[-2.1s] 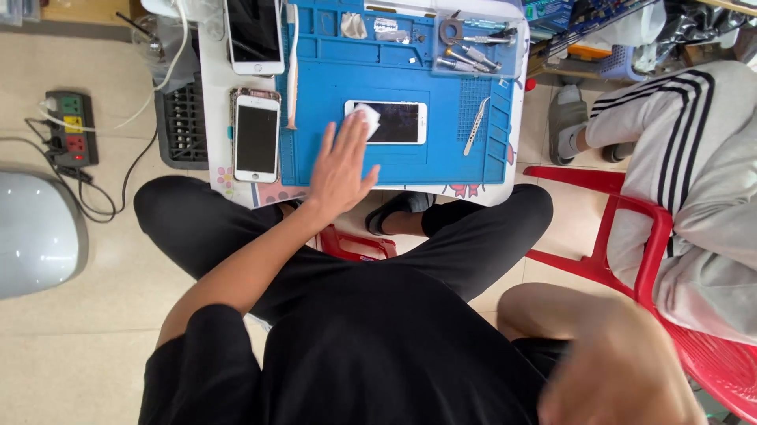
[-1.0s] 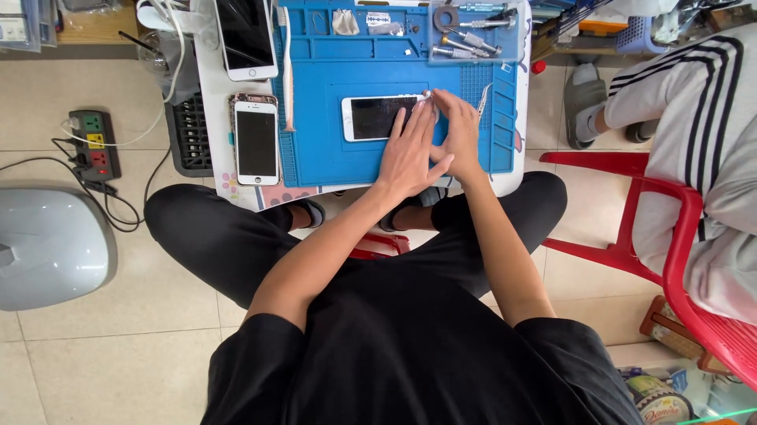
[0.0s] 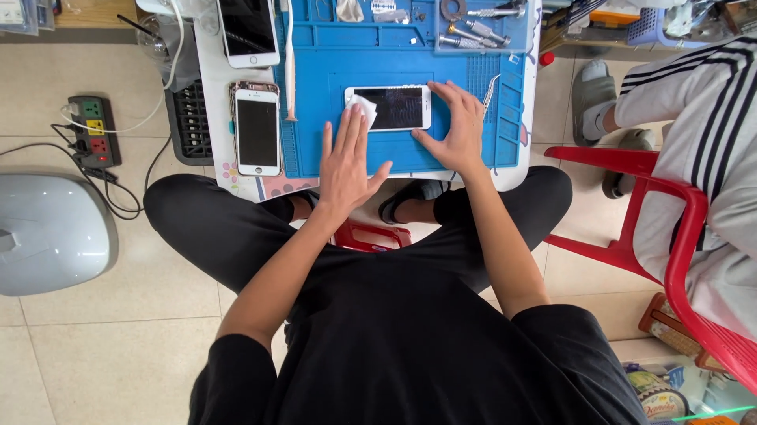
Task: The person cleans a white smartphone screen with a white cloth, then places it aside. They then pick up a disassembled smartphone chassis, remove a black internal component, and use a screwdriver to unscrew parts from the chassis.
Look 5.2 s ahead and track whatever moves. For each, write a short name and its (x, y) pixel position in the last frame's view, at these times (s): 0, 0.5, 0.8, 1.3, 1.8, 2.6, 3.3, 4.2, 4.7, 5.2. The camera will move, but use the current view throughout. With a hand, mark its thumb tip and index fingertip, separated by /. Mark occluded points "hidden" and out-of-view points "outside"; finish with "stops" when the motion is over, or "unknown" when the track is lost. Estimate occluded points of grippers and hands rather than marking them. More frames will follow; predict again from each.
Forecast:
white cleaning cloth: (362, 111) (365, 114) (406, 114) (403, 129) (428, 116) (396, 94) (405, 86) (365, 108) (386, 110) (378, 89)
left hand: (395, 163)/(370, 116) (395, 165)/(374, 118) (431, 171)/(413, 120) (429, 180)/(408, 128) (445, 169)/(431, 118) (363, 134)/(352, 94) stops
right hand: (411, 130)/(432, 86) (412, 131)/(431, 89) (411, 131)/(430, 92) (421, 131)/(433, 100) (416, 129)/(430, 95) (371, 135)/(389, 96) (372, 127)/(395, 85) (339, 154)/(357, 104) (358, 152)/(376, 106) (351, 134)/(369, 88)

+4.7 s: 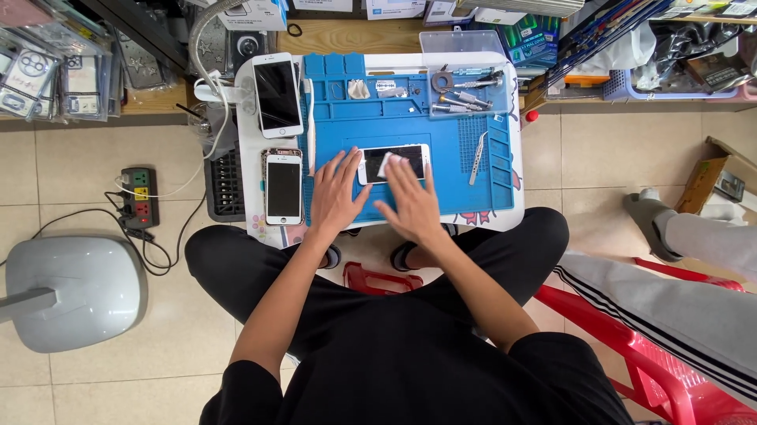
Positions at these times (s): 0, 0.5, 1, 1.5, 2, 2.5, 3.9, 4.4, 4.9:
white cleaning cloth: (390, 165) (383, 149) (369, 151) (367, 170) (405, 164) (386, 152) (468, 129) (505, 96) (505, 96)
right hand: (369, 202)/(382, 163) (362, 187)/(376, 149) (349, 190)/(363, 153) (348, 205)/(356, 168) (384, 195)/(397, 164) (367, 182)/(377, 150) (467, 131)/(466, 130) (431, 156)/(436, 133) (409, 192)/(403, 149)

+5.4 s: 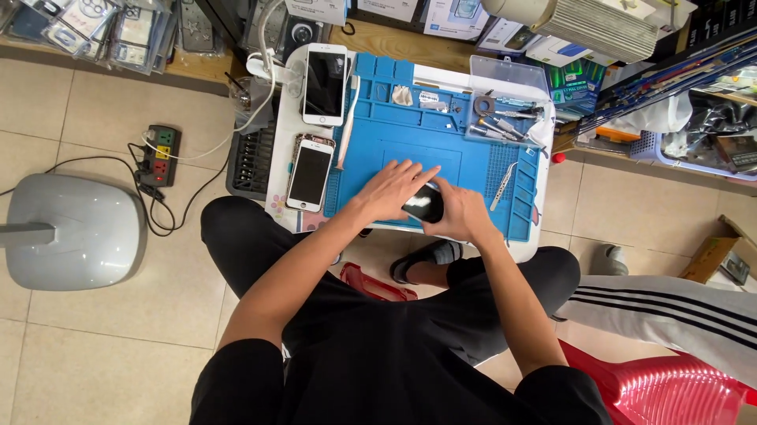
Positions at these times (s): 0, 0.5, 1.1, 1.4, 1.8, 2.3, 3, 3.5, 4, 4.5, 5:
white smartphone: (422, 202) (328, 64) (324, 74) (324, 71) (324, 69) (324, 78) (324, 87) stops
white phone screen on pink frame: (310, 174) (310, 174) (310, 174) (310, 174) (310, 174) (310, 174) (313, 170) (313, 170) (312, 173) (300, 174) (291, 170)
metal tweezers: (503, 187) (503, 187) (503, 187) (503, 187) (503, 187) (514, 174) (497, 163) (497, 161) (495, 163) (484, 169) (484, 169)
left hand: (404, 213)/(436, 168) (344, 97)/(316, 74) (353, 86)/(291, 58) (350, 77)/(289, 54) (347, 60)/(300, 26) (355, 74)/(296, 36) (329, 181)/(299, 150) (325, 179)/(298, 151) (331, 181)/(298, 150) (316, 186)/(289, 155) (309, 180)/(281, 155)
right hand: (421, 226)/(429, 182) (520, 210)/(539, 197) (523, 233)/(521, 229) (517, 233)/(515, 231) (503, 210)/(503, 207) (510, 174)/(516, 163) (501, 156)/(494, 148) (503, 155)/(498, 144) (499, 157)/(499, 147) (373, 194)/(365, 188) (324, 199)/(328, 194)

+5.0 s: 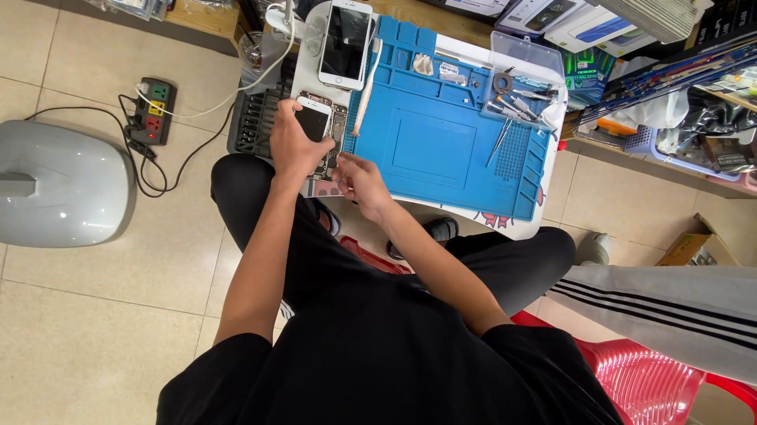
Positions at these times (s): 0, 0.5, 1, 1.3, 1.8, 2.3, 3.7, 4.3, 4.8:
white phone screen on pink frame: (311, 125) (308, 124) (321, 125) (323, 123) (321, 127) (322, 141) (322, 134) stops
open smartphone chassis: (332, 148) (330, 144) (415, 173) (436, 159) (436, 159) (436, 160) (443, 154) stops
black phone battery: hidden (327, 146) (410, 172) (431, 160) (432, 159) (432, 153) (428, 187) (441, 140) (446, 127)
left hand: (327, 139)/(299, 109) (321, 128)/(290, 104) (338, 136)/(295, 92) (338, 134)/(304, 103) (340, 133)/(302, 105) (338, 148)/(300, 110) (428, 188)/(428, 180) (457, 131)/(442, 143) (446, 139)/(442, 117)
right hand: (341, 159)/(342, 157) (333, 160)/(333, 172) (425, 184)/(423, 197) (448, 173)/(451, 187) (413, 165)/(435, 138) (417, 158)/(428, 158) (451, 180)/(447, 192) (450, 144)/(451, 138) (461, 124)/(462, 124)

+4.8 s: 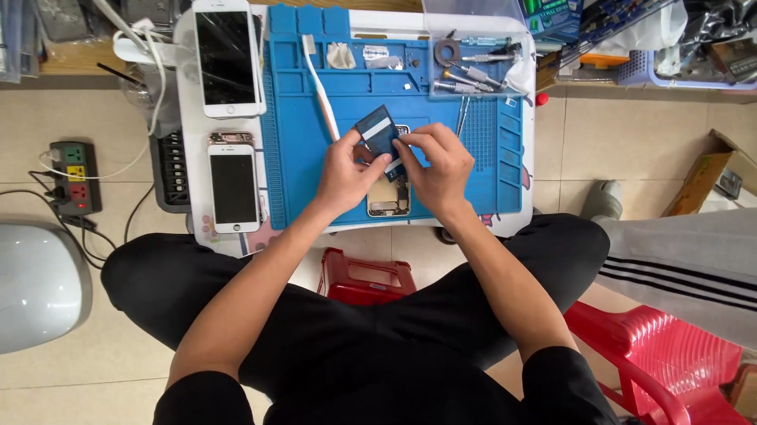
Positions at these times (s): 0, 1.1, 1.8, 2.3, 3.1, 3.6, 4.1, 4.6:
black phone battery: (383, 142) (378, 144) (376, 147) (373, 151) (383, 169) (387, 175) (380, 156) (401, 129)
left hand: (389, 154)/(379, 125) (389, 160)/(387, 139) (378, 164)/(380, 136) (375, 147)/(376, 140) (377, 147)/(383, 164) (384, 154)/(385, 174) (367, 135)/(388, 135) (379, 142)/(387, 122)
right hand: (399, 136)/(399, 138) (388, 149)/(386, 152) (374, 159)/(385, 164) (391, 145)/(392, 150) (394, 148)/(394, 153) (403, 135)/(406, 166) (393, 147)/(391, 135) (416, 125)/(413, 111)

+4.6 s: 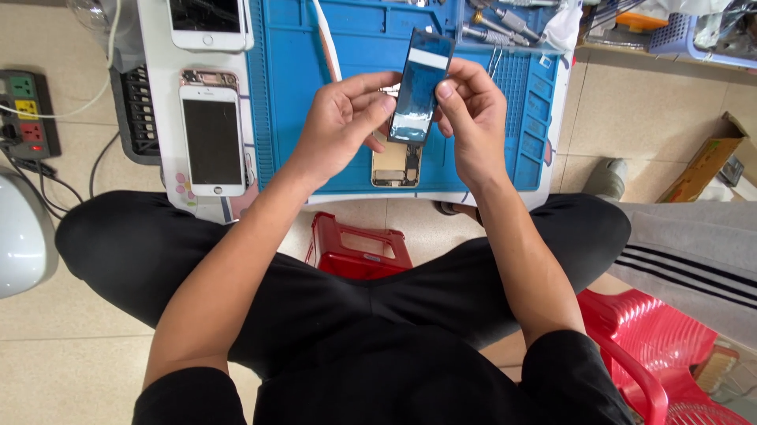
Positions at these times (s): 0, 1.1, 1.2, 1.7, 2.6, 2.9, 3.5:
black phone battery: (420, 90) (432, 93) (429, 95) (419, 98) outside outside hidden
left hand: (394, 104)/(404, 80) (411, 124)/(412, 99) (410, 126)/(412, 106) (390, 113)/(399, 97) (388, 142)/(403, 127) (392, 147)/(397, 122) (408, 151)/(406, 118)
right hand: (441, 86)/(438, 68) (449, 86)/(425, 61) (443, 87)/(430, 62) (428, 88)/(436, 92) outside outside (556, 53)/(550, 48)

